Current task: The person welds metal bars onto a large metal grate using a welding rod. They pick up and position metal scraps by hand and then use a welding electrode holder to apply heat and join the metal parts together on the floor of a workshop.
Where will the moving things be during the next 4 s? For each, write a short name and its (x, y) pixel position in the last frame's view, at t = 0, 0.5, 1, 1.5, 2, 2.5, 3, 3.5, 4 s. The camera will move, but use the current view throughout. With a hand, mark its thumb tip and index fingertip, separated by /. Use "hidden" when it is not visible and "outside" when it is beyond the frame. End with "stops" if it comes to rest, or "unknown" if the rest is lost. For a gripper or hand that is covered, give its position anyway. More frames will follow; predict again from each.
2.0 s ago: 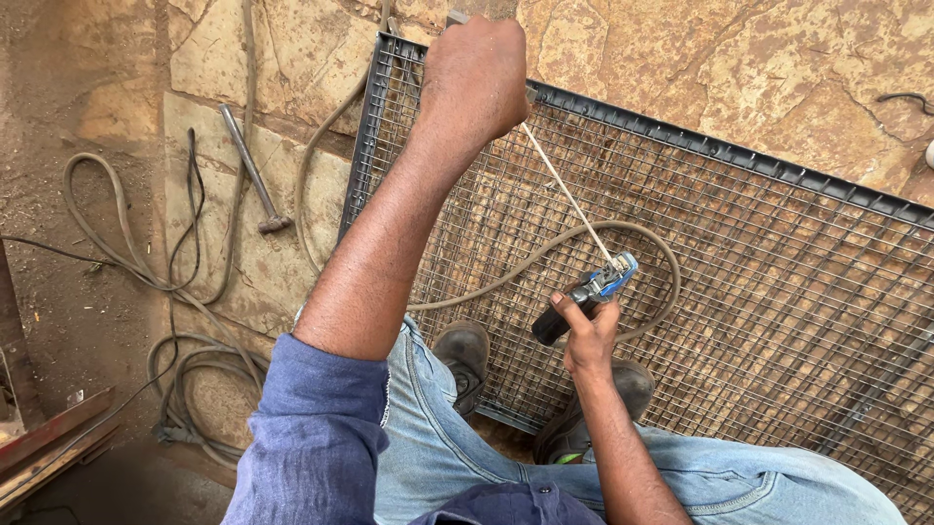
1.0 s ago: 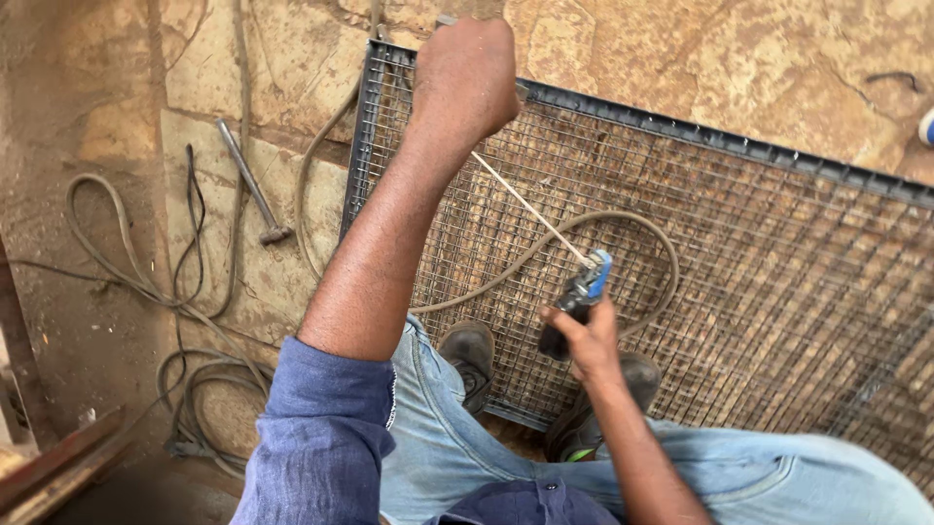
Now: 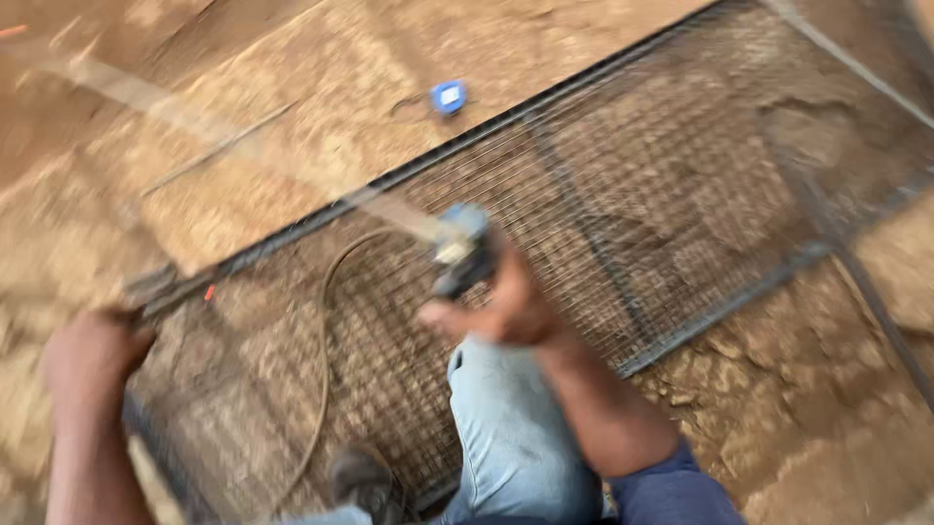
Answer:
blue and black electrode holder with welding rod: (464, 257) (473, 277) (450, 283) (427, 310) (419, 318) (422, 315) stops
grey metal bar: (168, 299) (187, 308) (208, 279) (226, 273) (227, 272) (229, 270) (201, 272) hidden hidden
thick tan welding cable: (350, 248) (321, 285) (312, 284) (320, 288) (327, 291) (323, 285) (327, 283) stops
left hand: (155, 334)/(125, 327) (166, 329)/(164, 316) (183, 291)/(185, 281) (211, 270)/(180, 259) (212, 270)/(198, 256) (222, 271)/(185, 258) (196, 274)/(157, 269) (206, 259)/(199, 247) (210, 251)/(214, 246)
right hand: (432, 314)/(445, 243) (459, 298)/(459, 272) (437, 307)/(439, 278) (419, 337)/(420, 312) stops

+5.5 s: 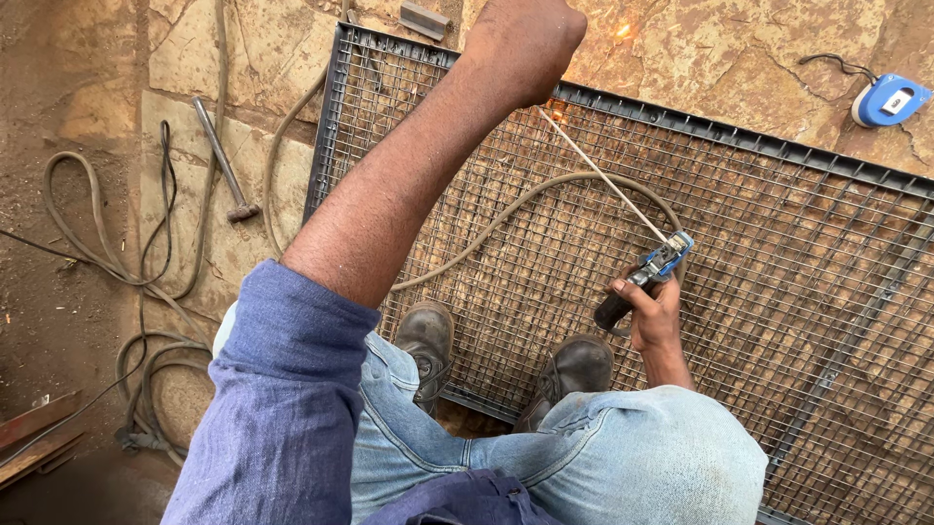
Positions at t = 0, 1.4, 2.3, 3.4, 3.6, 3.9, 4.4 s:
left hand: (534, 47)/(540, 55) (536, 55)/(541, 57) (531, 64)/(543, 53) stops
right hand: (620, 286)/(637, 266) (620, 285)/(637, 264) (613, 292)/(631, 270) (616, 285)/(631, 266) (614, 290)/(630, 269) (610, 293)/(626, 269) (615, 305)/(628, 281)

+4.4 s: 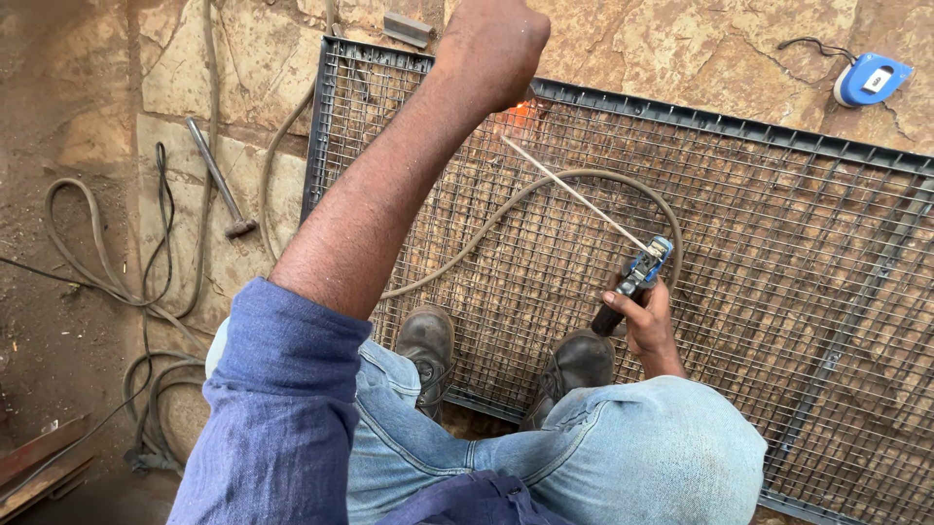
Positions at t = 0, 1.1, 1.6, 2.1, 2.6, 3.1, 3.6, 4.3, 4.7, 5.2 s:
blue and black electrode holder with welding rod: (635, 283) (714, 337) (682, 283) (678, 281) (677, 279) (675, 279) (682, 279) (687, 262) (700, 270) (703, 279)
left hand: (510, 64)/(510, 55) (567, 69)/(572, 55) (595, 63)/(600, 47) (596, 69)/(602, 47) (585, 53)/(595, 48) (585, 63)/(596, 47) (591, 65)/(594, 47) (594, 60)/(600, 46) (587, 57)/(595, 52) (585, 56)/(596, 54)
right hand: (611, 298)/(624, 274) (693, 336)/(700, 327) (658, 276)/(670, 275) (659, 270)/(665, 270) (658, 269)/(664, 266) (653, 270)/(661, 268) (688, 260)/(678, 258) (657, 269)/(674, 257) (684, 255)/(685, 251) (670, 281)/(684, 263)

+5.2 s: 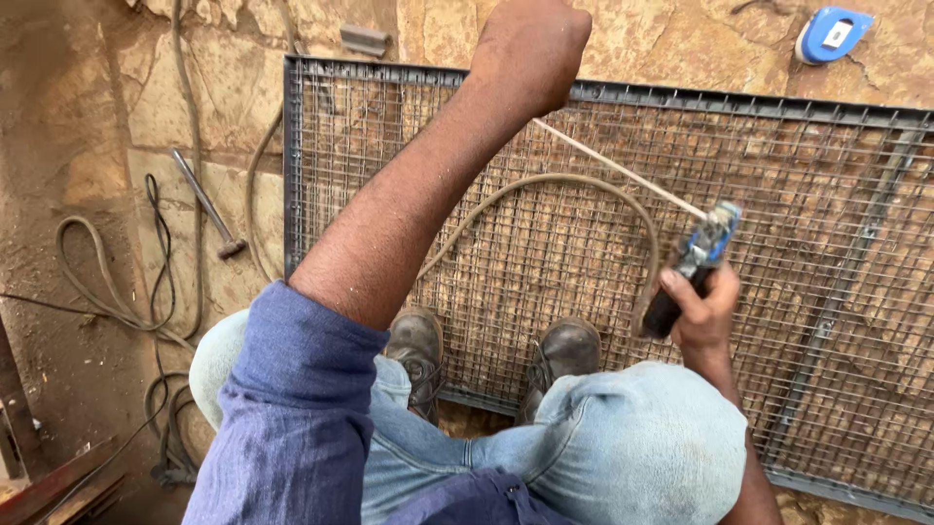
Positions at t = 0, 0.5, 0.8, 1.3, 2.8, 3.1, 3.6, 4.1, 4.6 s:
blue and black electrode holder with welding rod: (692, 268) (668, 273) (666, 272) (664, 271) (713, 312) (771, 345) (811, 348) (798, 338) (786, 309)
grey metal bar: hidden hidden hidden hidden (564, 82) (550, 65) (547, 89) (571, 41) (657, 69)
thick tan welding cable: (558, 178) (555, 174) (554, 175) (553, 174) (567, 166) (572, 165) (565, 186) (571, 178) (537, 172)
left hand: (539, 59)/(550, 56) (538, 60)/(544, 56) (541, 58)/(543, 55) (544, 53)/(548, 56) (553, 65)/(540, 48) (523, 56)/(522, 38) (523, 86)/(519, 61) (532, 14)/(523, 26) (645, 46)/(647, 28)
right hand: (657, 274)/(672, 254) (649, 273)/(657, 266) (646, 270)/(654, 265) (645, 268)/(652, 261) (690, 318)/(699, 301) (736, 338)/(744, 329) (786, 339)/(798, 330) (773, 335)/(792, 316) (745, 283)/(751, 276)

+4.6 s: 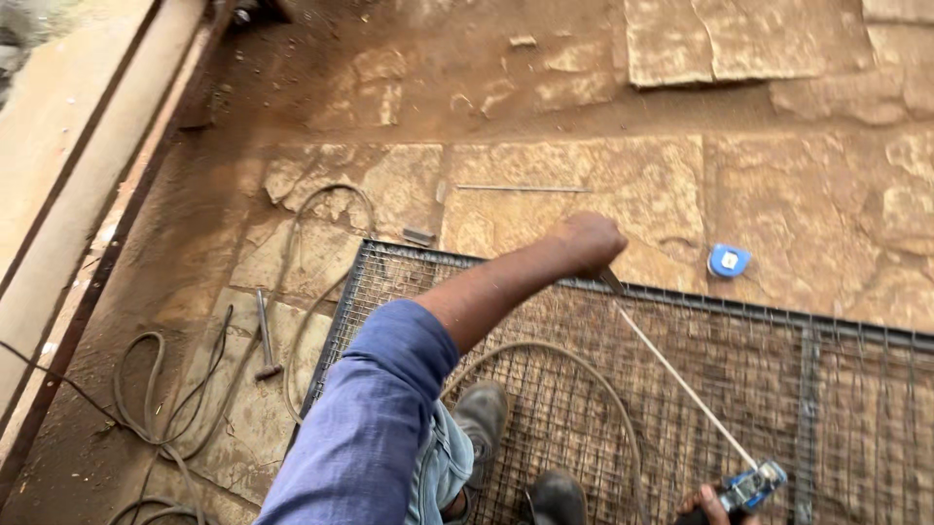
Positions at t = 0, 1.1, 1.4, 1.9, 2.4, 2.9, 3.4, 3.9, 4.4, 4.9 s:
blue and black electrode holder with welding rod: (737, 494) (690, 504) (691, 515) (693, 514) (698, 516) (703, 514) (697, 509) (695, 508) (704, 518) outside
grey metal bar: (607, 277) (635, 278) (643, 278) (644, 279) hidden hidden hidden hidden hidden hidden
thick tan welding cable: (528, 344) (527, 350) (546, 358) (555, 354) (551, 350) (566, 367) (573, 375) (569, 372) (561, 362) (558, 362)
left hand: (599, 263)/(600, 254) (622, 276)/(613, 277) (604, 270)/(600, 273) (602, 272)/(597, 266) (619, 273)/(607, 281) (622, 300)/(614, 309) (627, 319)/(619, 321) (625, 310)/(618, 316) (627, 292)/(621, 304) (613, 286)/(606, 295)
right hand: (698, 463)/(704, 460) (674, 500)/(678, 492) (671, 512)/(683, 503) (671, 512)/(683, 498) (672, 505)/(689, 499) (678, 501)/(692, 502) (678, 492)/(688, 493) (672, 492)/(683, 495) (676, 508)/(688, 507) (691, 519)/(703, 517)

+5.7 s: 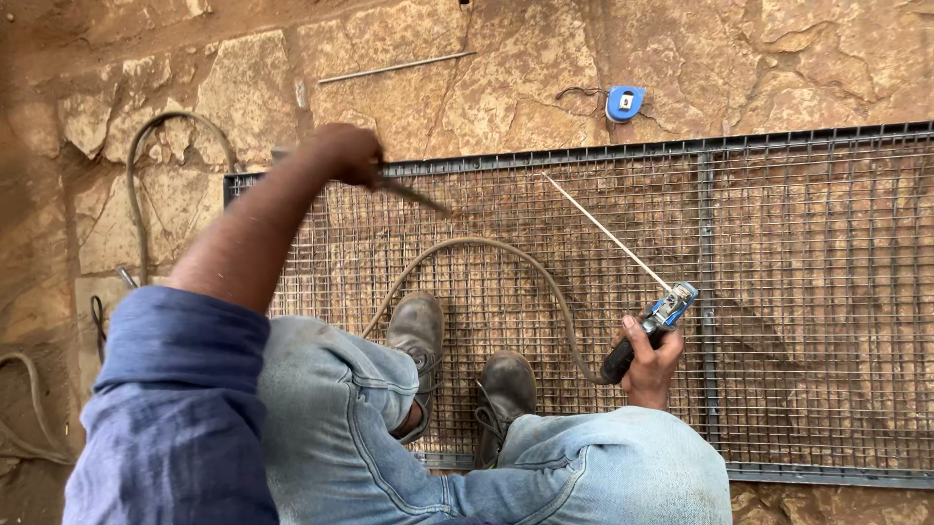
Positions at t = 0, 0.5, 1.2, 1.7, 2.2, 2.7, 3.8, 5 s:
blue and black electrode holder with welding rod: (649, 330) (652, 324) (651, 325) (642, 324) (641, 320) (634, 322) (631, 311) (633, 326)
grey metal bar: (401, 191) (363, 171) stops
rusty brown metal bar: hidden hidden (537, 84) (528, 101) (529, 100) (503, 93) (525, 114) (528, 125)
thick tan welding cable: (470, 241) (474, 229) (478, 230) (480, 231) (483, 232) (476, 228) stops
right hand: (630, 320)/(641, 318) (636, 316)/(648, 317) (634, 315)/(645, 311) (623, 318)/(634, 313) (616, 315)/(633, 310) (609, 320)/(623, 316) (607, 309)/(621, 300) (610, 324)/(624, 313)

